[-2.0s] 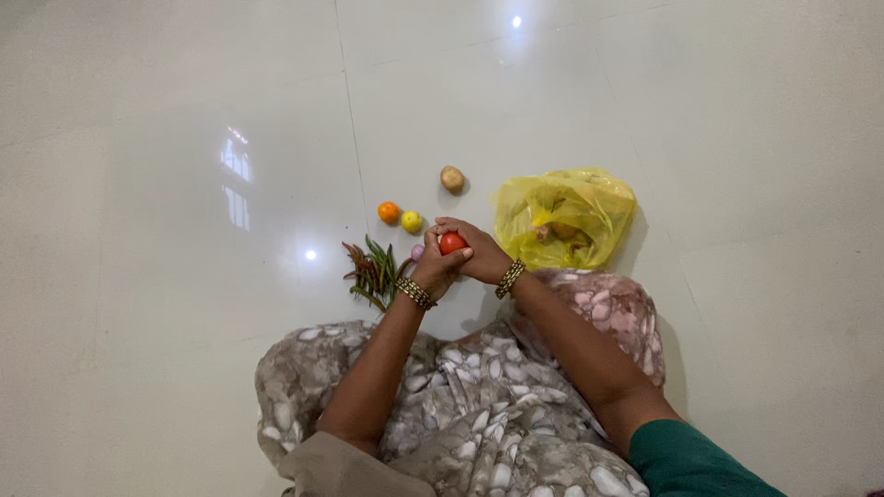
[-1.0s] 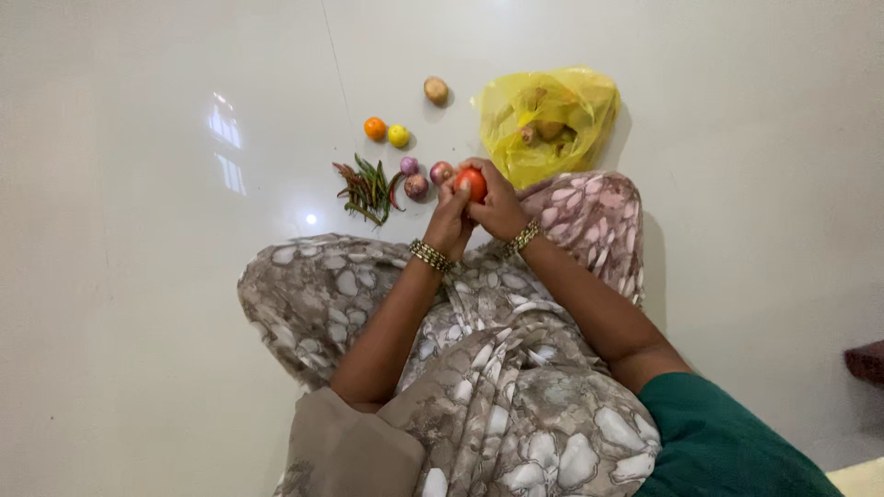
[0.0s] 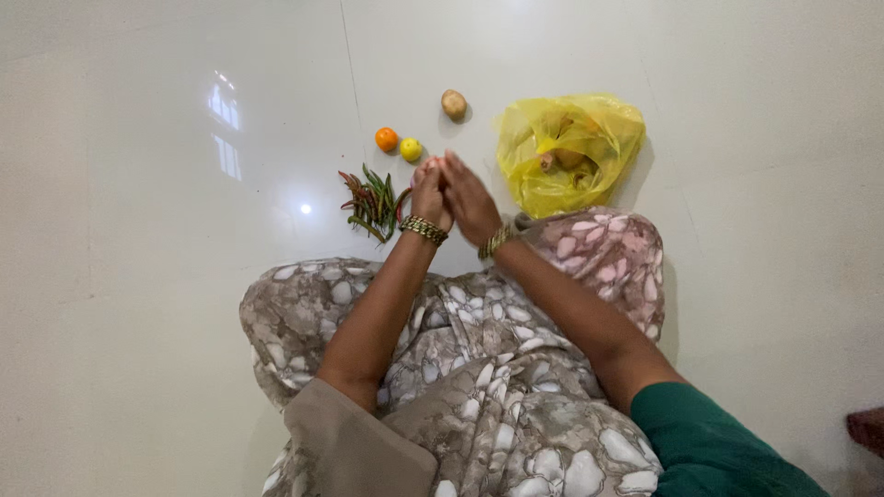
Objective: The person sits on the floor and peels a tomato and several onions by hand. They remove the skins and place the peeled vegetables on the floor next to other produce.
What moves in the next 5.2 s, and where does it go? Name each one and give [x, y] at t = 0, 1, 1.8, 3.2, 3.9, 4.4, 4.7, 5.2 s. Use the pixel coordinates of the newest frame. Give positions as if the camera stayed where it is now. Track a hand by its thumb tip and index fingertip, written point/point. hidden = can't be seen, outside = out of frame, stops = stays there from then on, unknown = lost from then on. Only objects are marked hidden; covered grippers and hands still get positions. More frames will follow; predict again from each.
red tomato: [437, 166] [451, 159] [437, 152] [459, 179] [453, 175] [448, 173] [433, 168] [457, 194]
left hand: [432, 158]/[439, 158] [418, 147]/[451, 145] [418, 147]/[437, 140] [451, 175]/[460, 165] [425, 166]/[461, 165] [434, 166]/[442, 166] [411, 160]/[428, 153] [454, 176]/[465, 169]
right hand: [448, 188]/[444, 161] [449, 189]/[439, 160] [441, 202]/[440, 158] [472, 173]/[469, 147] [454, 190]/[437, 167] [455, 180]/[456, 152] [436, 210]/[427, 180] [462, 171]/[450, 161]

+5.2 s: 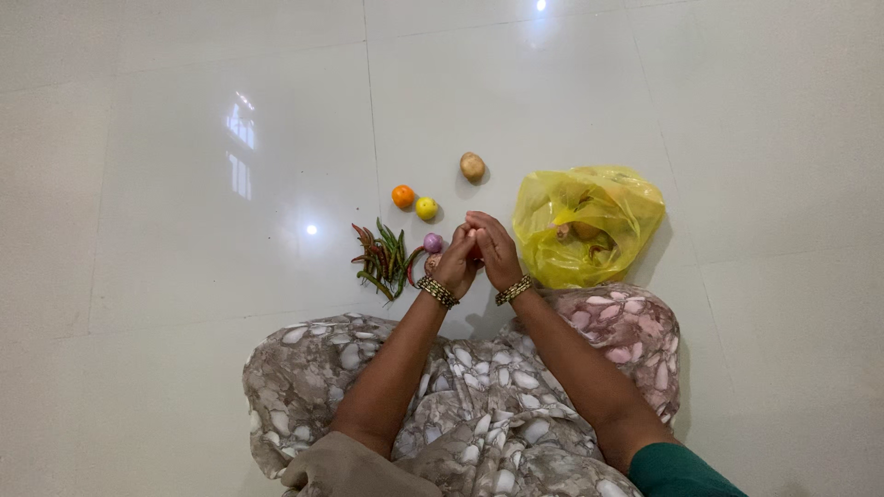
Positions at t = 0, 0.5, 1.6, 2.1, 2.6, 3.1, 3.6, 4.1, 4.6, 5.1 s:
red tomato: [472, 248] [447, 223] [448, 224] [451, 227] [455, 230] [460, 231] [465, 232] [453, 226] [473, 250] [446, 226]
left hand: [470, 231]/[481, 224] [429, 215]/[442, 208] [433, 217]/[449, 219] [461, 231]/[483, 229] [439, 222]/[452, 218] [453, 231]/[479, 229] [450, 227]/[459, 227] [428, 215]/[451, 213] [469, 230]/[479, 228] [430, 219]/[441, 215]
right hand: [480, 229]/[469, 218] [448, 264]/[453, 228] [454, 255]/[448, 229] [473, 234]/[468, 214] [460, 250]/[465, 219] [469, 238]/[462, 222] [472, 238]/[473, 215] [455, 261]/[447, 236] [478, 228]/[466, 218] [457, 256]/[461, 224]

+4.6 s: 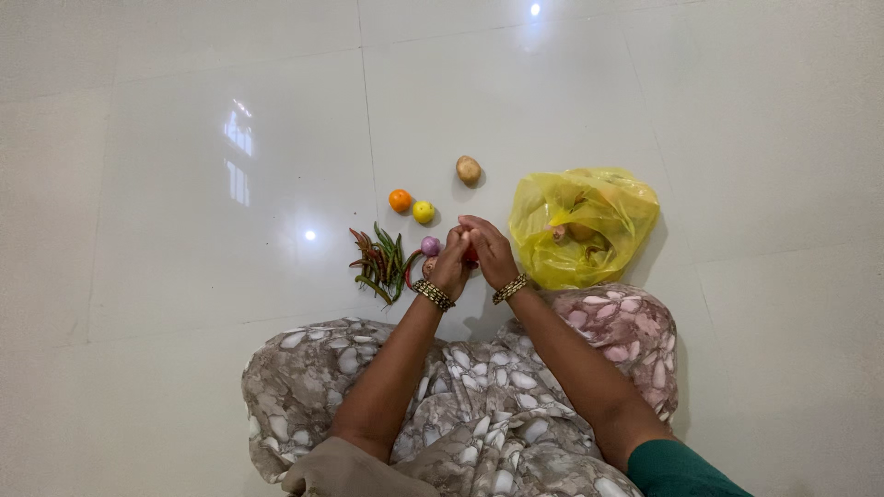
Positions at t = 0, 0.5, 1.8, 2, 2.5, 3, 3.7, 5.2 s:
red tomato: [470, 251] [442, 227] [444, 224] [453, 225] [473, 238] [449, 225] [472, 233] [446, 225]
left hand: [465, 231]/[475, 229] [427, 221]/[437, 216] [425, 218]/[439, 211] [437, 220]/[458, 214] [472, 235]/[474, 224] [431, 218]/[451, 214] [465, 233]/[472, 225] [430, 221]/[440, 212]
right hand: [473, 229]/[462, 219] [452, 257]/[456, 225] [445, 269]/[445, 232] [454, 256]/[456, 221] [483, 234]/[485, 205] [455, 256]/[448, 228] [477, 234]/[480, 208] [452, 263]/[442, 236]

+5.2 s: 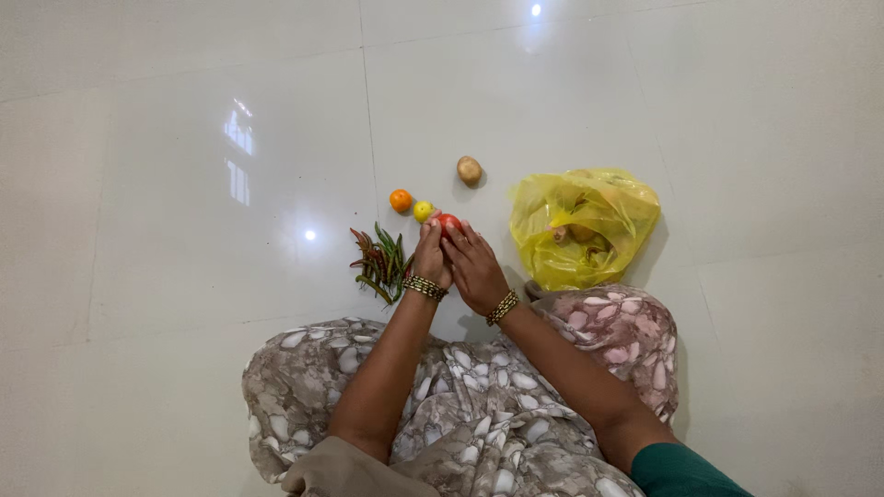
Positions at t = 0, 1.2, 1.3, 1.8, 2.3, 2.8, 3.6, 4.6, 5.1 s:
red tomato: [447, 225] [443, 223] [445, 224] [487, 250] [462, 234] [458, 233] [452, 231] [464, 238] [456, 230]
left hand: [431, 221]/[442, 212] [425, 218]/[440, 210] [428, 220]/[445, 213] [483, 247]/[490, 234] [444, 224]/[461, 224] [444, 228]/[467, 224] [433, 218]/[447, 216] [461, 232]/[469, 226] [439, 225]/[461, 220]
right hand: [453, 263]/[444, 236] [443, 273]/[446, 234] [445, 269]/[448, 230] [507, 216]/[492, 199] [463, 247]/[470, 216] [463, 248]/[455, 225] [461, 259]/[459, 228] [468, 241]/[469, 218] [458, 256]/[450, 231]

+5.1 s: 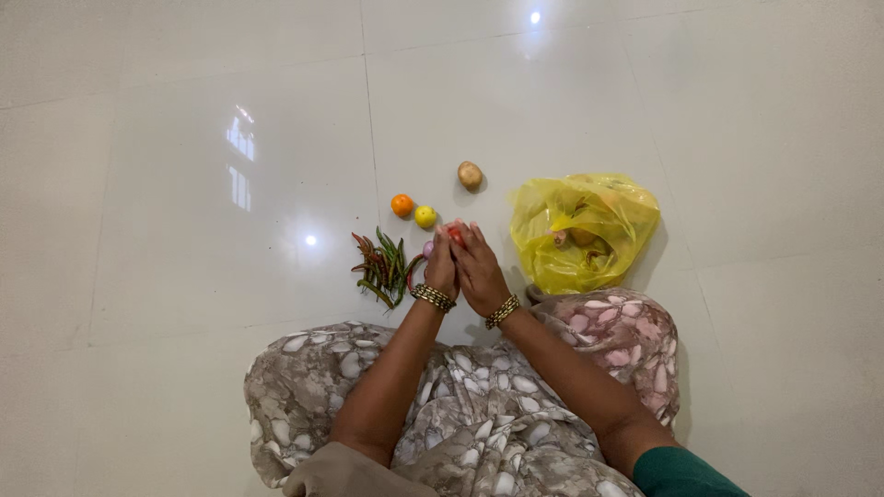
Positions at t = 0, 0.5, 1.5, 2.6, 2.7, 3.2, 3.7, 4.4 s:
red tomato: [454, 233] [484, 256] [472, 266] [467, 220] [462, 206] [419, 191] stops
left hand: [438, 228]/[460, 224] [481, 248]/[486, 239] [463, 242]/[478, 239] [388, 209]/[386, 204] [391, 210]/[390, 202] [395, 207]/[394, 202] [391, 213]/[391, 208] [395, 227]/[392, 223]
right hand: [457, 259]/[449, 234] [503, 222]/[483, 216] [471, 233]/[458, 230] [465, 227]/[471, 201] [460, 215]/[468, 190] [426, 192]/[421, 181] [525, 228]/[538, 224] [533, 238]/[528, 229]

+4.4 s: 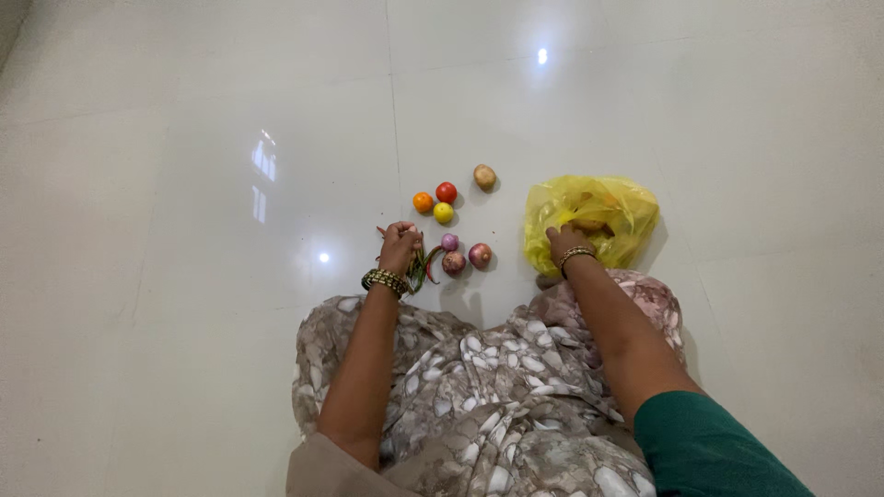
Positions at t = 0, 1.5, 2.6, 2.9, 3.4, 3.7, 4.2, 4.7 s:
pale pink onion: hidden [474, 200] [476, 222] [486, 227] [445, 210] [457, 215] [473, 222] [450, 208]
left hand: [415, 229]/[412, 225] [450, 197]/[469, 199] [485, 229]/[481, 208] [490, 232]/[490, 210] [443, 209]/[448, 199] [459, 216]/[463, 205] [476, 223]/[477, 210] [447, 210]/[454, 201]
right hand: [557, 244]/[551, 235] [478, 219]/[475, 183] [485, 208]/[484, 184] [500, 202]/[496, 183] [445, 250]/[455, 207] [458, 235]/[466, 197] [479, 220]/[484, 191] [450, 243]/[463, 199]

